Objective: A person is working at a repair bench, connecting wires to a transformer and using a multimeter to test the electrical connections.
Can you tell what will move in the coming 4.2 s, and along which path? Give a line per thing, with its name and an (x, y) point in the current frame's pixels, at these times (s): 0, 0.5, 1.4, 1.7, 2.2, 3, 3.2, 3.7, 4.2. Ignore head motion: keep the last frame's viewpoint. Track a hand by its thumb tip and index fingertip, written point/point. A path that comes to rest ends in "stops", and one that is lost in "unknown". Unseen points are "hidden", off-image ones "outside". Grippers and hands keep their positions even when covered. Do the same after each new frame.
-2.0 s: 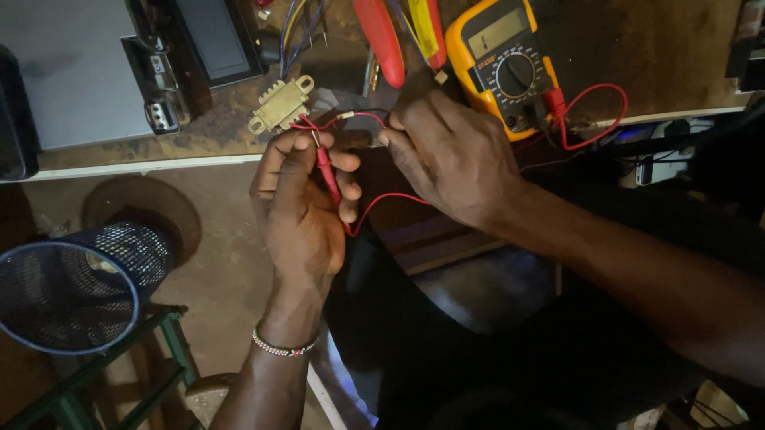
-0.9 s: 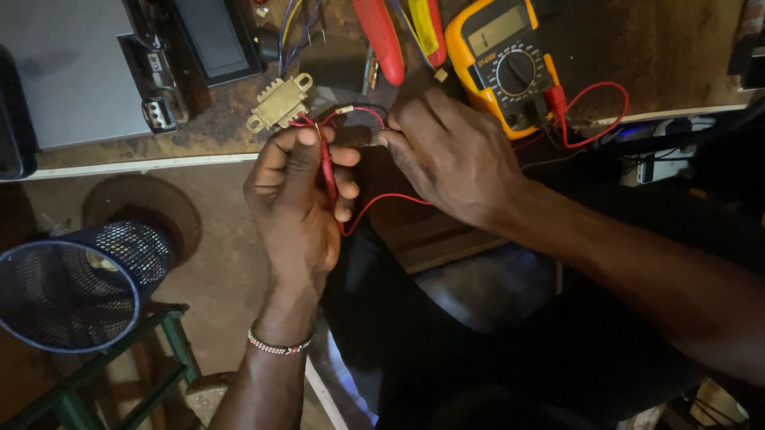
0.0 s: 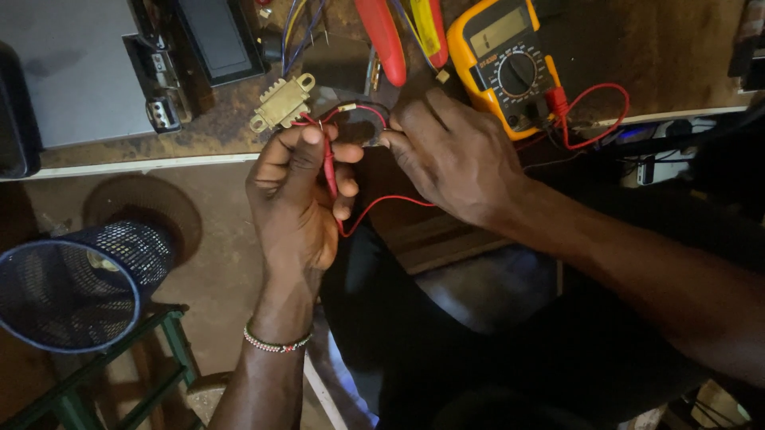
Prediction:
black multimeter probe: hidden (402, 136) (429, 113) (424, 113) (423, 116) (422, 122) (421, 118) (428, 114) (346, 125)
right hand: (386, 134)/(400, 129) (382, 139)/(401, 127) (400, 116)/(427, 106) (398, 109)/(423, 106) (393, 112)/(423, 104) (400, 111)/(420, 111) (395, 114)/(420, 106) (429, 128)/(421, 101) (356, 138)/(337, 110)

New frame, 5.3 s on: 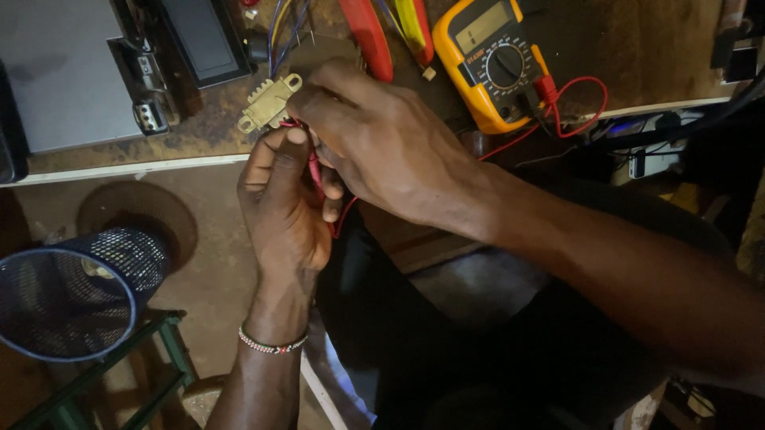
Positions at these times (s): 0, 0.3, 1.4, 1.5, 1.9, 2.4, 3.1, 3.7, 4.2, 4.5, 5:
red multimeter probe: (316, 173) (316, 173) (315, 171) (315, 172) (316, 171) (315, 172) (318, 182) (297, 188) stops
black multimeter probe: hidden hidden hidden hidden hidden hidden (347, 116) (316, 132) (326, 130) (333, 129) (324, 141)
left hand: (295, 134)/(306, 143) (294, 133)/(308, 143) (293, 132)/(306, 143) (294, 133)/(306, 141) (292, 134)/(304, 142) (292, 134)/(306, 143) (294, 159)/(305, 150) (273, 149)/(288, 152) (277, 160)/(273, 161) (272, 153)/(266, 153) (274, 154)/(266, 153)
right hand: (332, 128)/(293, 105) (332, 125)/(299, 111) (333, 122)/(296, 105) (332, 123)/(296, 104) (330, 123)/(293, 101) (344, 127)/(297, 100) (336, 124)/(312, 107) (316, 120)/(310, 115) (297, 117)/(322, 121) (326, 121)/(307, 100) (317, 118)/(306, 117)

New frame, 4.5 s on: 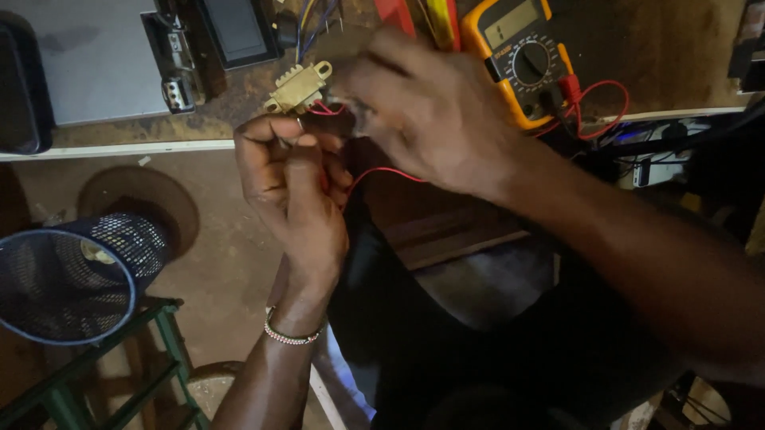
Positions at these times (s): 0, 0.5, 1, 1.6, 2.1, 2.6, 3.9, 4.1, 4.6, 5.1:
red multimeter probe: (325, 177) (325, 179) (325, 162) (324, 140) (323, 145) (331, 157) (317, 149) stops
black multimeter probe: (365, 116) (354, 129) (385, 101) (385, 105) (384, 91) (399, 81) (444, 72) (418, 115) (397, 120) (406, 111)
left hand: (303, 137)/(297, 137) (303, 139)/(296, 137) (319, 139)/(314, 134) (329, 127)/(329, 126) (338, 121)/(333, 121) (345, 112)/(332, 117) (328, 114)/(326, 126) stops
right hand: (359, 108)/(342, 86) (348, 104)/(338, 103) (372, 105)/(348, 97) (359, 114)/(345, 119) (355, 106)/(339, 109) (375, 91)/(358, 91) (434, 75)/(422, 72) (406, 120)/(406, 82) (378, 141)/(355, 116) (377, 117)/(350, 110)

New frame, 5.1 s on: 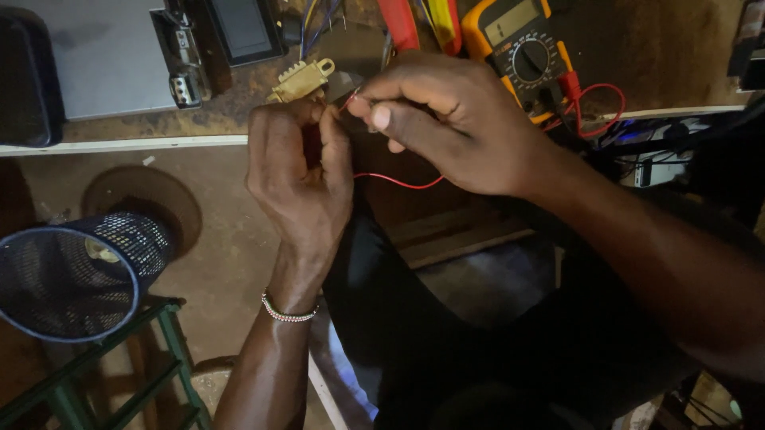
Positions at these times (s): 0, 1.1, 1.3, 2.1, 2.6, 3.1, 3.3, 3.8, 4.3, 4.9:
black multimeter probe: (404, 106) hidden hidden hidden (402, 88) (398, 98) (399, 102) (410, 106) (406, 115) (405, 105)
right hand: (375, 112)/(349, 106) (363, 131)/(342, 97) (363, 128)/(346, 105) (375, 96)/(345, 71) (378, 97)/(366, 56) (367, 107)/(360, 82) (370, 102)/(358, 89) (357, 107)/(374, 107) (367, 98)/(389, 106) (367, 106)/(380, 98)

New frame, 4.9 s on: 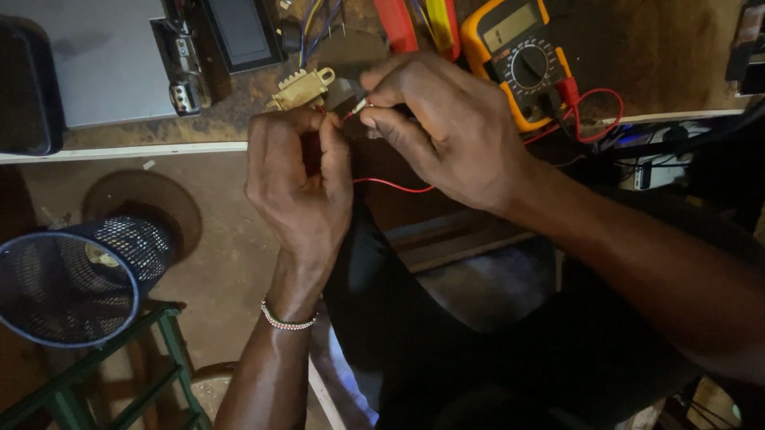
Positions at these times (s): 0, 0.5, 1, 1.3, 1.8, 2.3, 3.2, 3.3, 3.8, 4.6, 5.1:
red multimeter probe: (312, 153) (312, 154) (312, 154) (311, 154) (310, 153) (309, 153) (288, 161) (299, 170) (280, 166) (266, 155) (268, 156)
black multimeter probe: (404, 112) (403, 116) (406, 121) (407, 126) (405, 129) (408, 119) (447, 89) (443, 92) (403, 145) (364, 172) (374, 149)
left hand: (324, 118)/(322, 129) (326, 117)/(323, 129) (325, 118)/(323, 129) (324, 119)/(322, 131) (323, 118)/(323, 132) (323, 119)/(320, 130) (293, 163)/(263, 138) (291, 168)/(262, 148) (252, 147)/(237, 139) (257, 129)/(249, 124) (260, 137)/(250, 123)
right hand: (367, 113)/(380, 105) (364, 118)/(379, 108) (373, 116)/(380, 111) (376, 114)/(385, 119) (375, 116)/(387, 124) (372, 112)/(390, 114) (398, 83)/(408, 80) (391, 90)/(413, 81) (387, 147)/(375, 134) (384, 189)/(348, 164) (385, 158)/(353, 134)

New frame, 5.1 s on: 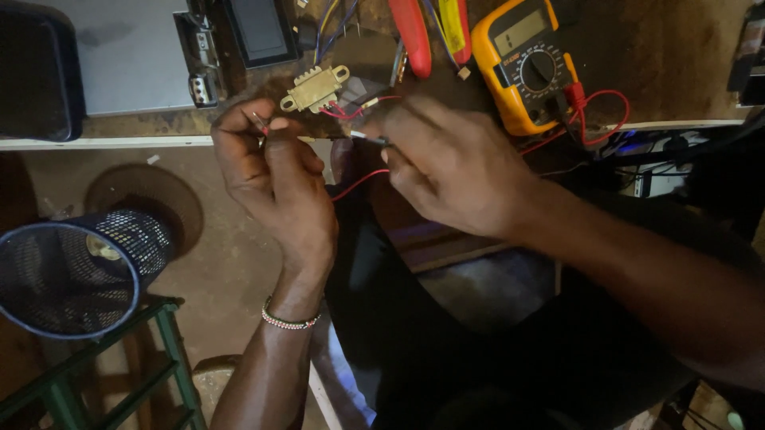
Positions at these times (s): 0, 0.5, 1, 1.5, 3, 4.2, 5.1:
red multimeter probe: (285, 149) (297, 157) (323, 161) (348, 165) (384, 171) (325, 170) (300, 153)
black multimeter probe: (388, 145) (390, 124) (383, 117) (395, 111) (396, 118) (440, 99) (395, 105)
small transformer with wires: (314, 88) (314, 88) (314, 88) (314, 88) (314, 88) (314, 88) (335, 103)
left hand: (277, 130)/(269, 116) (284, 142)/(266, 137) (307, 135)/(301, 132) (348, 149)/(338, 146) (379, 170)/(376, 165) (339, 143)/(331, 155) (313, 121)/(310, 146)
right hand: (399, 154)/(369, 130) (401, 130)/(372, 107) (392, 122)/(366, 100) (399, 120)/(379, 92) (388, 124)/(380, 94) (403, 115)/(398, 106) (366, 118)/(377, 118)

